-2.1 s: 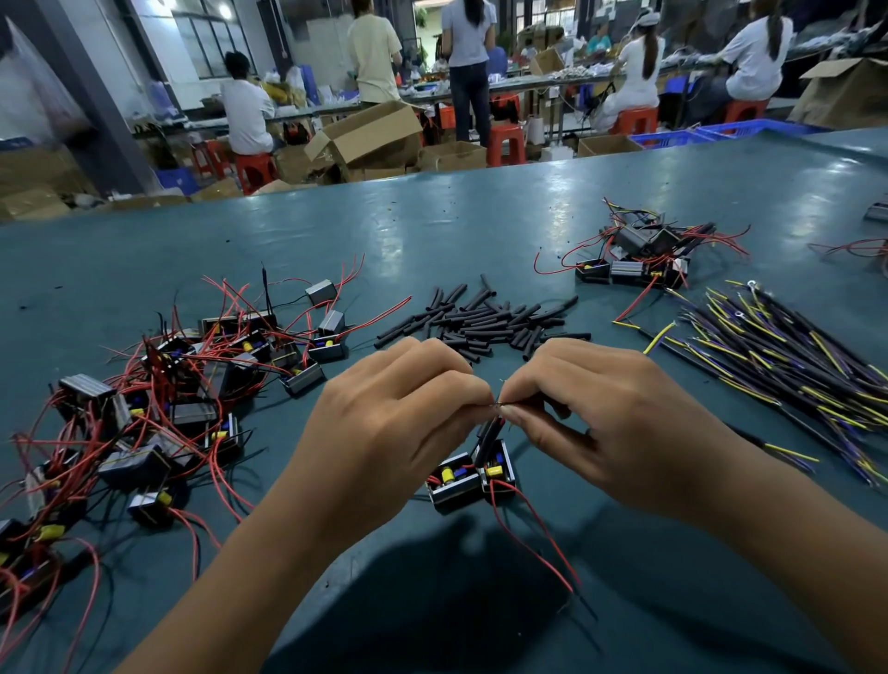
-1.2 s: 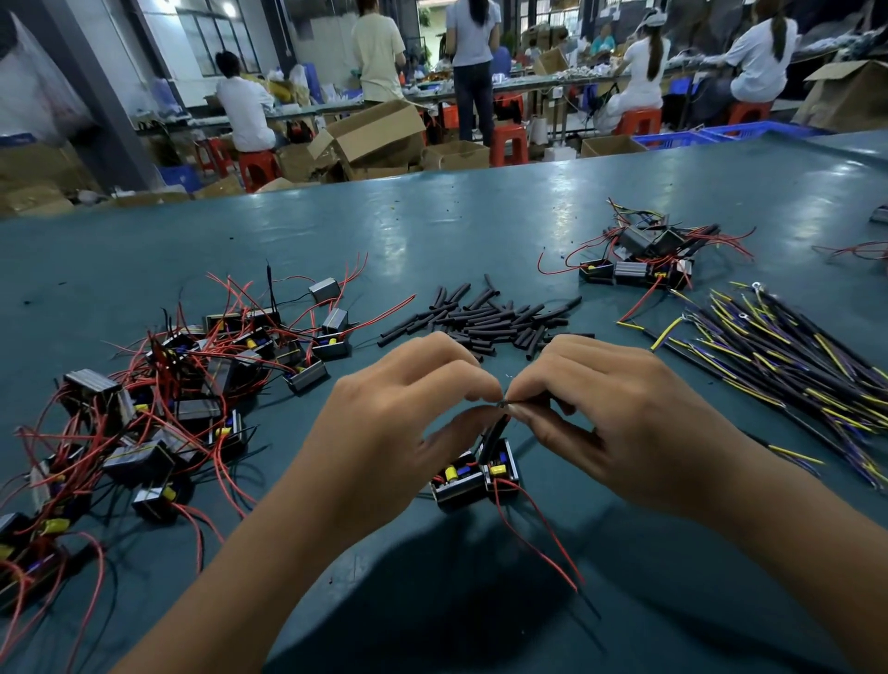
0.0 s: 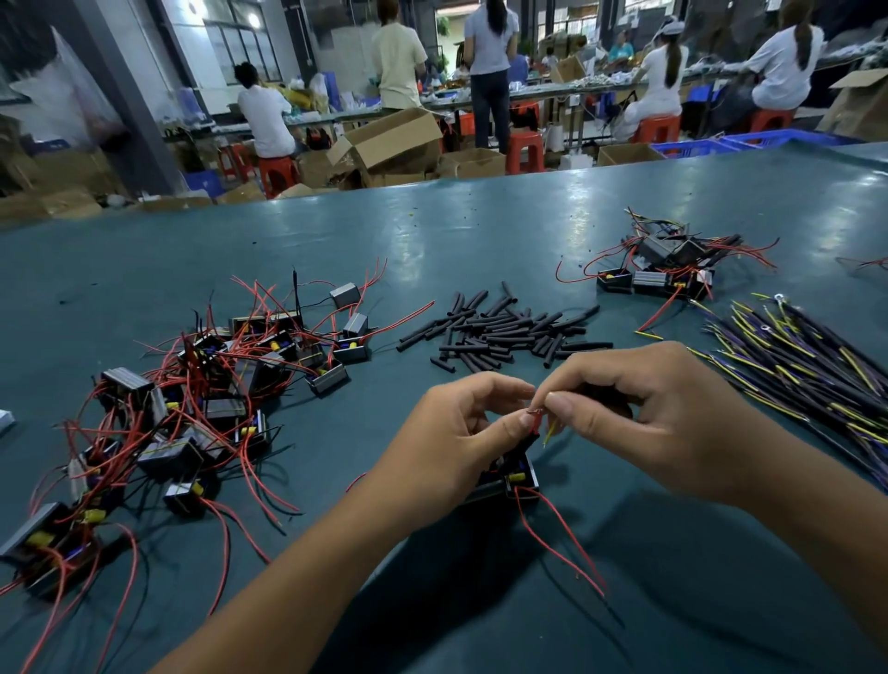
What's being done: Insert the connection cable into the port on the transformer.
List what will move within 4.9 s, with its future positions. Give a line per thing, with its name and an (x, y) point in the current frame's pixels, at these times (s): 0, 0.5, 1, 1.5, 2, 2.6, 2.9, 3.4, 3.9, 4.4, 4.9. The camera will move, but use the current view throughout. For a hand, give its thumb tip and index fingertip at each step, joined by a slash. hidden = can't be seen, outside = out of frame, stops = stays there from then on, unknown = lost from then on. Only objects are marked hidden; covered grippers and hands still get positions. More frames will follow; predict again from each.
black transformer pair with red wires: (502, 478) (499, 484) (504, 476) (497, 483) (499, 480) (496, 476) (496, 477) (502, 478) (499, 477) (498, 482) (484, 488)
black connection cable with yellow and blue leads: (599, 400) (584, 420) (616, 441) (624, 441) (582, 415) (567, 408) (563, 407) (558, 408) stops
left hand: (531, 415)/(537, 401) (530, 444)/(507, 407) (524, 397)/(522, 368) (524, 406)/(523, 410) (528, 411)/(524, 425) (528, 406)/(527, 422) (529, 407)/(528, 421) (533, 407)/(532, 421) (531, 406)/(527, 422) (532, 409)/(530, 426) (519, 382)/(517, 379)
right hand: (550, 404)/(536, 419) (566, 406)/(555, 402) (557, 432)/(569, 444) (560, 420)/(564, 432) (552, 394)/(544, 405) (544, 393)/(539, 402) (543, 391)/(539, 402) (537, 392)/(539, 401) (532, 391)/(537, 402) (528, 391)/(538, 402) (531, 403)/(536, 415)

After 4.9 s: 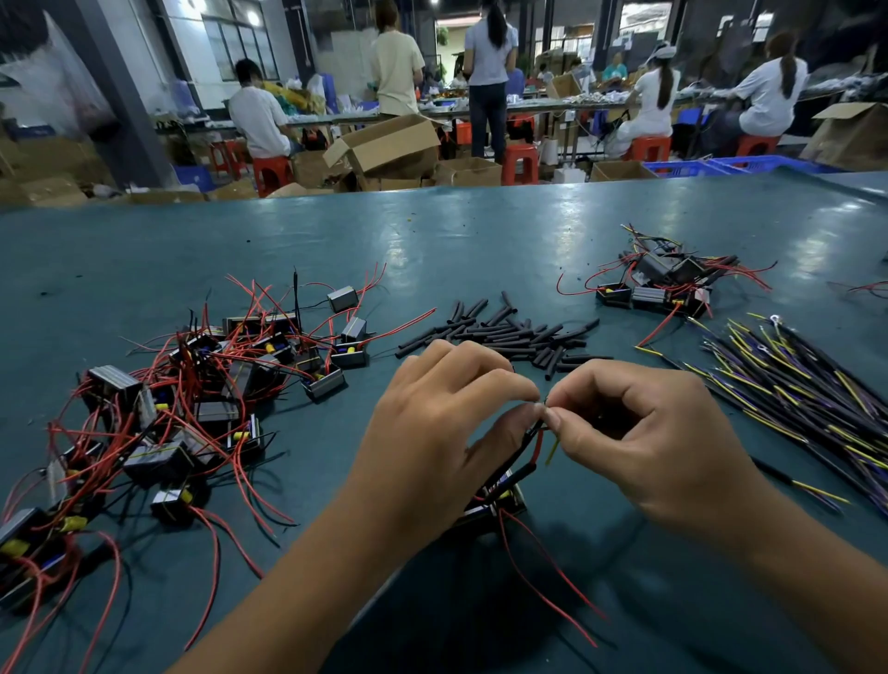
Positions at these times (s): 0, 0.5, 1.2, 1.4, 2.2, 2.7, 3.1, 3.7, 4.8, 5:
black transformer pair with red wires: (494, 506) (476, 514) (471, 503) (477, 518) (483, 504) (478, 504) (481, 501) (477, 507) (481, 504) (484, 510)
black connection cable with yellow and blue leads: (569, 424) (575, 441) (578, 435) (575, 441) (592, 426) (593, 427) (596, 424) (589, 431) (597, 421) (600, 422)
left hand: (532, 397)/(528, 393) (524, 428)/(495, 460) (524, 427)/(511, 448) (521, 444)/(512, 466) (523, 408)/(517, 403) (522, 421)/(520, 446) (520, 412)/(518, 401) (527, 427)/(526, 446) (522, 418)/(520, 439) (497, 417)/(507, 399)
right hand: (544, 419)/(549, 431) (535, 440)/(539, 448) (537, 439)/(541, 447) (534, 446)/(539, 455) (542, 429)/(551, 437) (542, 430)/(549, 438) (544, 425)/(551, 434) (540, 434)/(548, 442) (550, 420)/(557, 430) (548, 420)/(553, 430)

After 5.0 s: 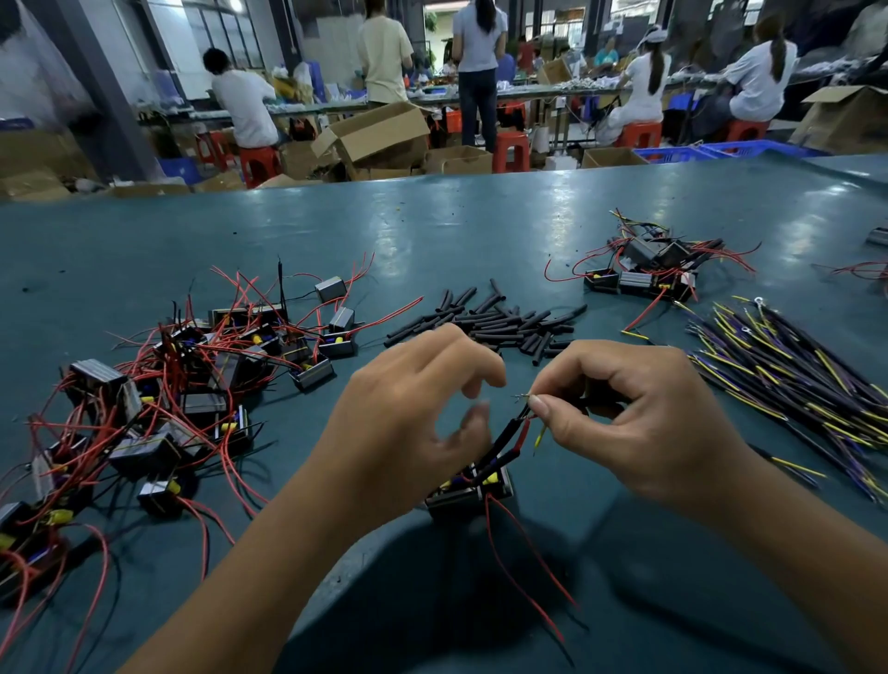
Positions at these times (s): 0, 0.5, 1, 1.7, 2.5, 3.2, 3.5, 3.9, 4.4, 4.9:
black transformer pair with red wires: (470, 491) (471, 491) (476, 490) (482, 483) (480, 485) (483, 492) (485, 493) (493, 491) (483, 493) (482, 496)
left hand: (483, 400)/(492, 382) (507, 380)/(496, 387) (509, 398)/(498, 382) (509, 388)/(524, 381) (506, 388)/(513, 390) (506, 387)/(506, 380) (508, 386)/(507, 384) (524, 393)/(513, 404) (517, 417)/(507, 433) (516, 396)/(504, 391)
right hand: (533, 401)/(537, 411) (530, 403)/(537, 412) (538, 398)/(542, 410) (535, 403)/(542, 410) (534, 411)/(542, 421) (537, 410)/(544, 417) (537, 414)/(544, 423) (538, 415)/(546, 425) (536, 420)/(541, 428) (544, 411)/(544, 420)

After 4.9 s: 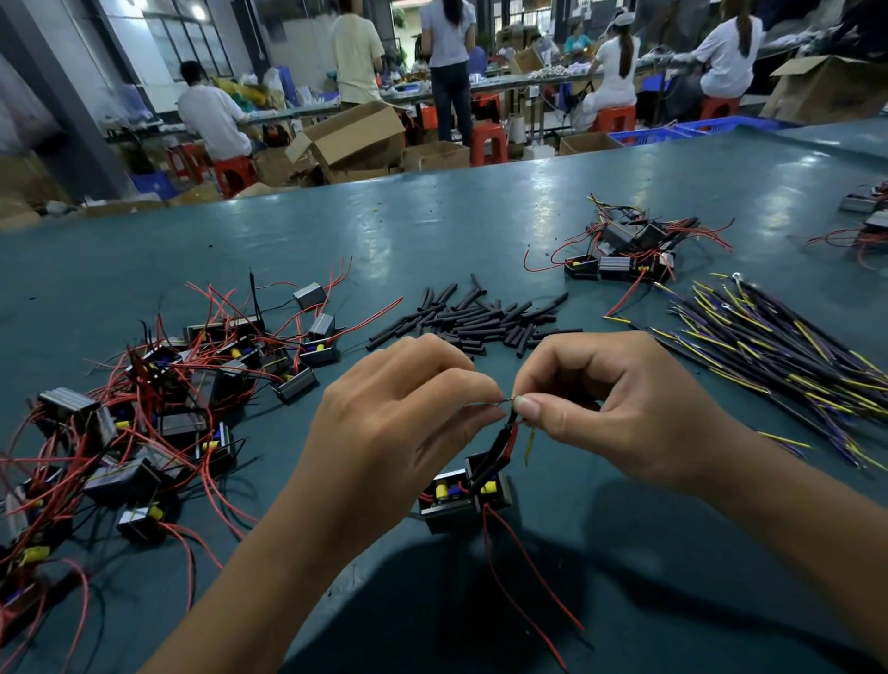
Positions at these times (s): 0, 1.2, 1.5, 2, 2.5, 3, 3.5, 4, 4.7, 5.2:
black transformer pair with red wires: (465, 496) (462, 487) (456, 486) (455, 487) (450, 487) (450, 484) (446, 486) (440, 489) (418, 500) (414, 502)
left hand: (493, 392)/(482, 387) (483, 403)/(500, 397) (498, 440)/(497, 435) (501, 421)/(506, 421) (491, 426)/(496, 425) (495, 424)/(505, 420) (501, 425)/(499, 419) (500, 416)/(499, 418) (486, 415)/(496, 414) (490, 457)/(470, 415)
right hand: (521, 405)/(523, 414) (522, 388)/(528, 398) (529, 406)/(536, 401) (523, 409)/(525, 407) (522, 410)/(527, 414) (527, 415)/(521, 420) (519, 410)/(526, 412) (529, 414)/(522, 412) (523, 398)/(517, 383) (521, 434)/(530, 414)

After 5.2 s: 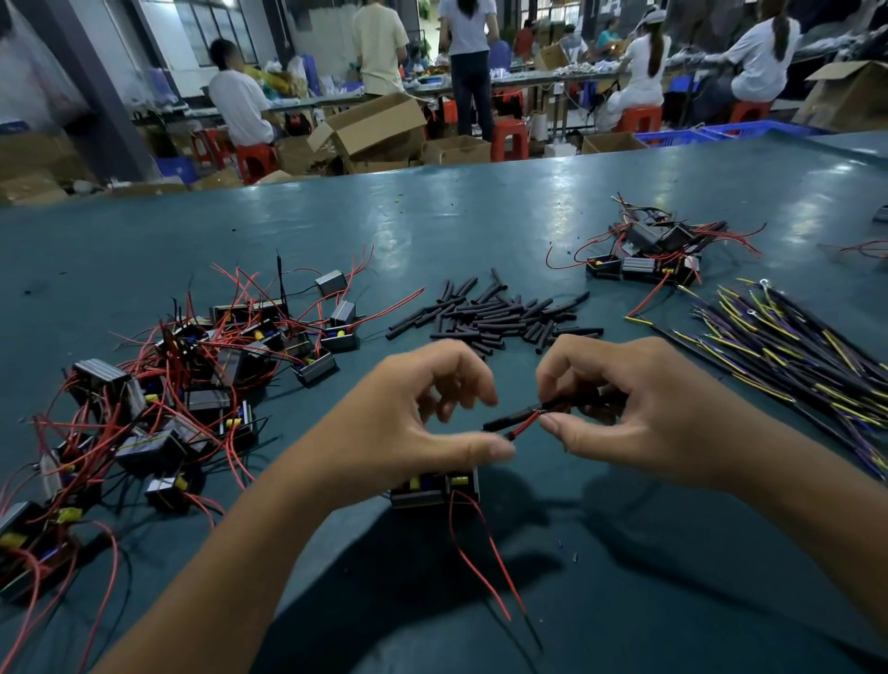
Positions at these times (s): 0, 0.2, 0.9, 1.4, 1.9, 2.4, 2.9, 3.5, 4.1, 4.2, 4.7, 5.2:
black transformer pair with red wires: (434, 488) (456, 493) (464, 475) (474, 478) (473, 478) (467, 480) (463, 479) (457, 471) (457, 477) (458, 478) (459, 477) (469, 461)
black connection cable with yellow and blue leads: (590, 402) (586, 399) (588, 403) (590, 398) (588, 399) (594, 382) (594, 379) (595, 376) (588, 375) (586, 371) (532, 340) (555, 346)
left hand: (512, 447)/(493, 406) (510, 447)/(490, 433) (510, 430)/(496, 422) (534, 415)/(521, 413) (529, 411)/(521, 406) (514, 400)/(518, 388) (509, 396)/(509, 384) (515, 393)/(518, 401) (517, 400)/(510, 406) (517, 406)/(510, 413) (497, 375)/(500, 382) (512, 390)/(519, 372)
right hand: (543, 427)/(554, 408) (546, 419)/(538, 405) (543, 405)/(536, 409) (542, 406)/(537, 407) (544, 407)/(542, 407) (556, 394)/(548, 383) (557, 392)/(554, 382) (555, 392)/(550, 381) (549, 387)/(546, 379) (547, 385)/(548, 377) (521, 388)/(532, 417) (515, 372)/(516, 403)

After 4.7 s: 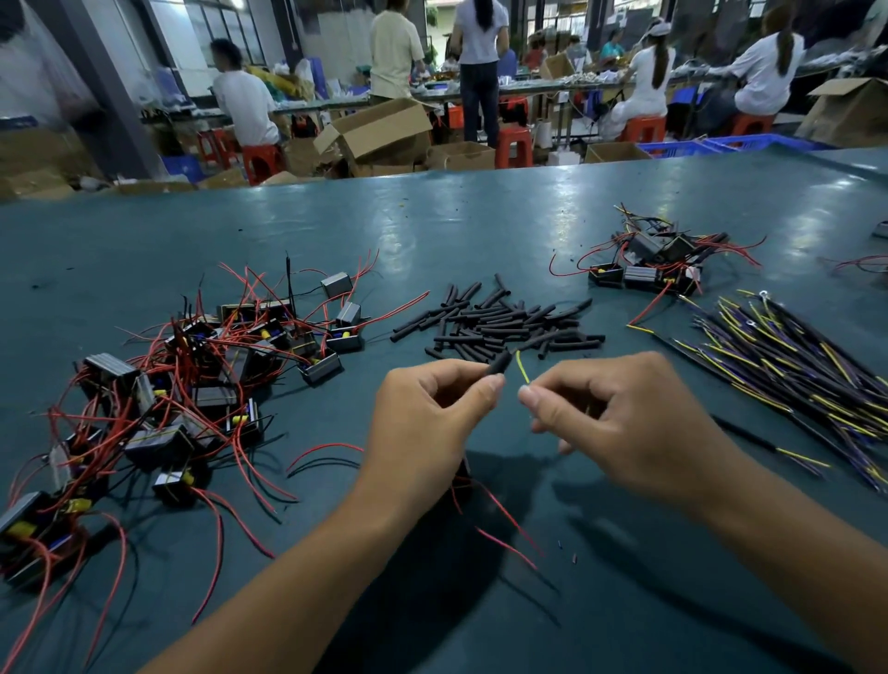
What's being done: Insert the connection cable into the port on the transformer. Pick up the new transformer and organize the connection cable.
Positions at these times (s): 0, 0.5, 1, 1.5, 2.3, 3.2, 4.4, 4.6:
black transformer pair with red wires: (461, 477) (471, 461) (491, 459) (548, 352) (629, 268) (654, 262) stops
black connection cable with yellow and blue leads: (534, 345) (556, 351) (581, 339) (635, 196) hidden (695, 200) stops
gray-black transformer with red wires: hidden hidden hidden hidden hidden hidden (371, 290) (327, 274)
left hand: (499, 378)/(502, 386) (513, 393)/(520, 376) (523, 395)/(517, 377) (474, 361)/(482, 348) (476, 371)/(483, 362) (326, 346)/(300, 343) (370, 267)/(352, 270) (320, 248)/(312, 248)
right hand: (523, 392)/(532, 420) (517, 375)/(517, 406) (536, 367)/(530, 380) (585, 247)/(582, 263) (665, 181)/(656, 174) (463, 392)/(462, 379) (469, 380)/(471, 385) (467, 383)/(467, 386)

